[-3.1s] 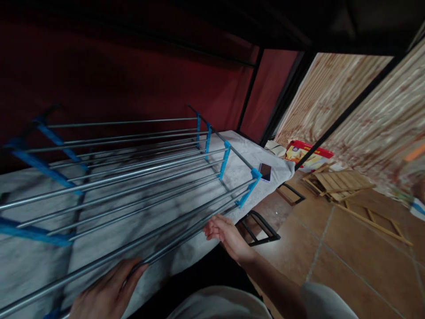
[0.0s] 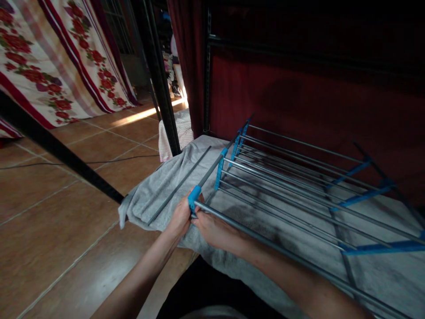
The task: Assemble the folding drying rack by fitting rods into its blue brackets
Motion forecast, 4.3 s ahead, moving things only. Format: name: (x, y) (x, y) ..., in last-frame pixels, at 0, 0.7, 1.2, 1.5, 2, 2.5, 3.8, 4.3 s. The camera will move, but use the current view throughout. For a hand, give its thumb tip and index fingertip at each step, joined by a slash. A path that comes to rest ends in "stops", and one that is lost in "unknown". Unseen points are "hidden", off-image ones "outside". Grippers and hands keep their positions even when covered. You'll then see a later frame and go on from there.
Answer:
right hand: (191, 221)/(192, 221) (195, 223)/(192, 220) (196, 219)/(197, 218) (195, 220)/(196, 218) (196, 220)/(197, 217) (201, 219)/(198, 215) unknown

